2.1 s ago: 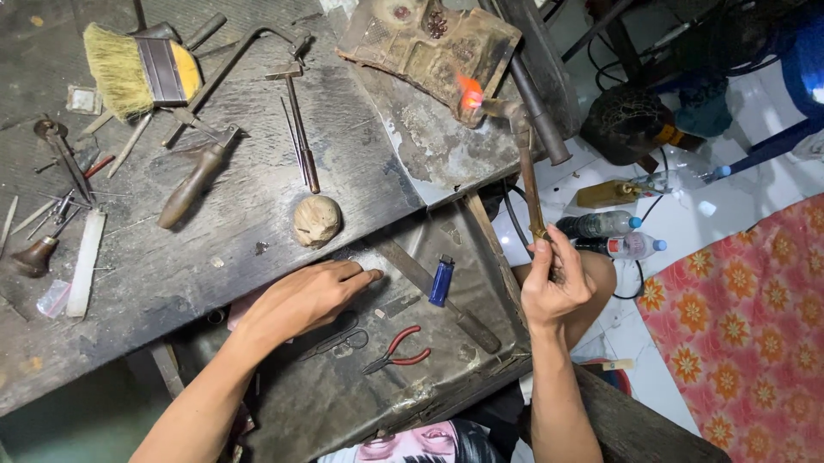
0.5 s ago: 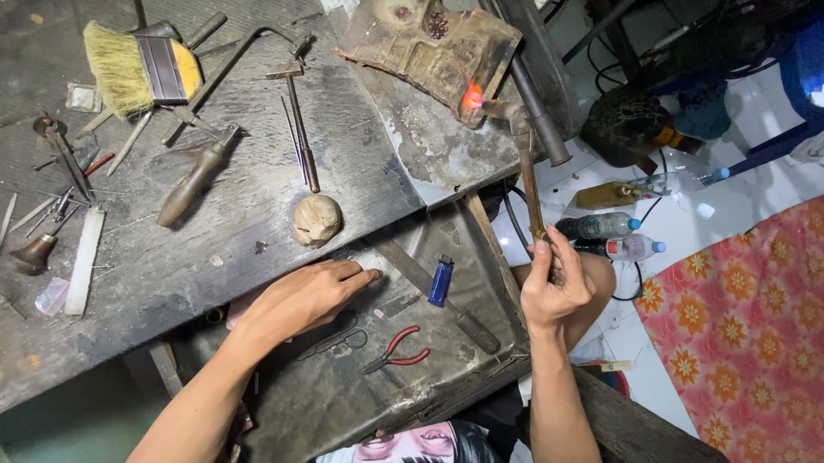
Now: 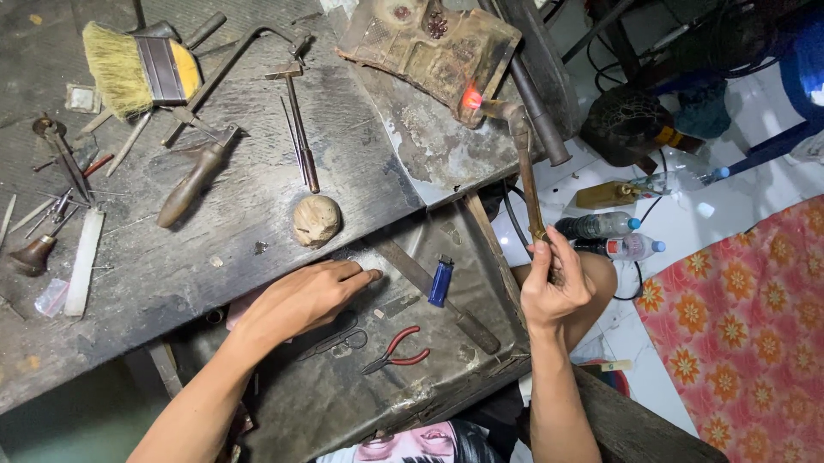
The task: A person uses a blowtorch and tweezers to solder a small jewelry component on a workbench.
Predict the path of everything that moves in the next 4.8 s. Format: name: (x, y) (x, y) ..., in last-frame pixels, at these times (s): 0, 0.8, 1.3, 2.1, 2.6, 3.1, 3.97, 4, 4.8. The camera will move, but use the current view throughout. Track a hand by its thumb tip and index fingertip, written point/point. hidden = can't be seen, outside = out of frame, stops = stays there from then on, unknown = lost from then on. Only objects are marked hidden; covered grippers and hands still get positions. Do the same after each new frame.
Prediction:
brass blowtorch: (529, 192) (528, 193) (561, 161) (586, 127) (586, 127) (590, 123) (553, 169) (553, 169) (561, 171)
right hand: (547, 242)/(551, 231) (547, 241)/(551, 231) (586, 203)/(588, 189) (617, 146)/(616, 141) (620, 145)/(619, 139) (624, 147)/(625, 143) (586, 205)/(588, 193) (587, 205)/(588, 194) (594, 208)/(596, 197)

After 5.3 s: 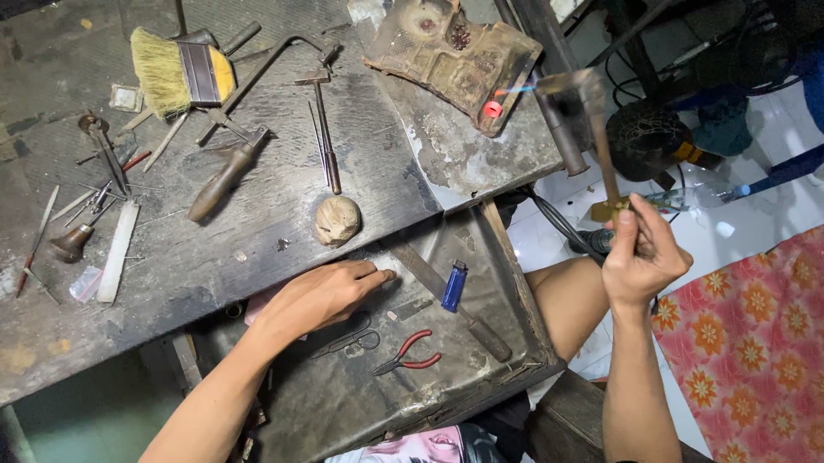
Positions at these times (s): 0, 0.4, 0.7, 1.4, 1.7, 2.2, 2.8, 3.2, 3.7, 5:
brass blowtorch: (605, 162) (608, 125) (599, 47) outside outside outside stops
metal tweezers: (319, 144) (319, 144) (319, 144) (319, 144) (319, 144) (319, 144) (332, 136) (342, 128) (518, 140) (515, 132)
left hand: (354, 293)/(389, 274) (353, 294)/(388, 277) (350, 293)/(386, 280) (353, 294)/(383, 282) (350, 295)/(384, 282) (351, 305)/(387, 283) (364, 307)/(384, 299) (360, 313)/(381, 303) (357, 310)/(383, 297) (353, 313)/(380, 302)
right hand: (630, 210)/(634, 197) (623, 181)/(645, 149) (627, 79)/(631, 84) outside outside (387, 78)/(391, 84) (338, 158)/(351, 139) (362, 136)/(365, 132) (517, 144)/(522, 142) (516, 133)/(524, 135)

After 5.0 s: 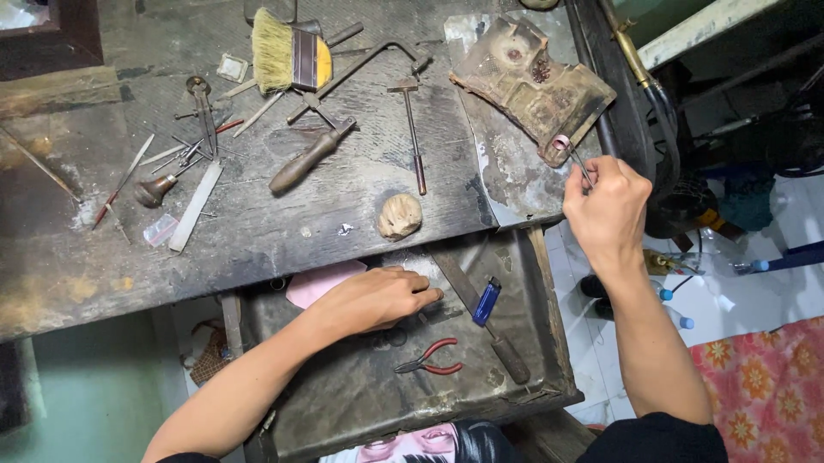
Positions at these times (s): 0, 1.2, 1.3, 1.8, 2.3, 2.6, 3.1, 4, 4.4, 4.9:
metal tweezers: (579, 166) (403, 169) (389, 167) (146, 196) hidden hidden hidden (503, 121) (594, 143) (411, 235)
small silver ring: (561, 143) (373, 156) (360, 153) (107, 196) hidden hidden hidden (475, 98) (577, 122) (375, 228)
left hand: (392, 307)/(421, 301) (417, 311)/(427, 314) (418, 310)/(427, 314) (427, 315)/(438, 322) (464, 313)/(489, 302) (440, 315)/(451, 306) (428, 312)/(439, 305) (428, 320)/(445, 316) (424, 315)/(438, 308) (437, 344)/(442, 320)
right hand: (579, 167)/(588, 170) (426, 170)/(428, 178) (412, 168)/(415, 176) (177, 190)/(189, 200) outside outside outside (530, 129)/(537, 136) (608, 156)/(608, 163) (419, 229)/(414, 235)

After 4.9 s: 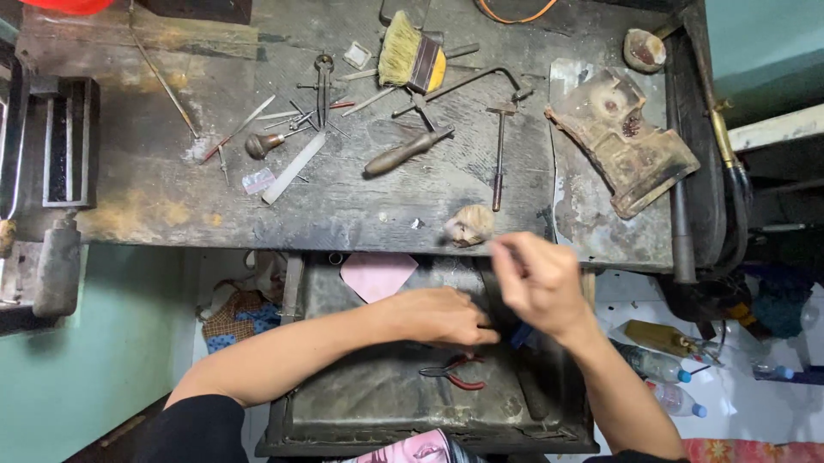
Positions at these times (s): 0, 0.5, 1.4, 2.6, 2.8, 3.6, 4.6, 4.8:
metal tweezers: (496, 247) (439, 235) (522, 196) stops
small silver ring: (457, 233) (412, 231) hidden (417, 225) (415, 228) (415, 225) (406, 235) (406, 235)
tapered steel ring mandrel: (678, 195) (678, 195) (678, 195) (681, 196) (679, 195) (712, 174) (674, 214) (672, 238)
left hand: (472, 359)/(481, 337) (467, 362)/(478, 348) (404, 254)/(413, 245) (407, 235)/(418, 228) (425, 243)/(413, 238) (420, 238)/(415, 234) (560, 288)/(548, 290) (569, 282)/(563, 274)
right hand: (495, 245)/(490, 248) (444, 242)/(450, 244) (532, 214)/(532, 213) (683, 258)/(705, 252) (672, 265)/(697, 261) (735, 244)/(758, 250) (671, 344)/(652, 347) (620, 408)/(603, 396)

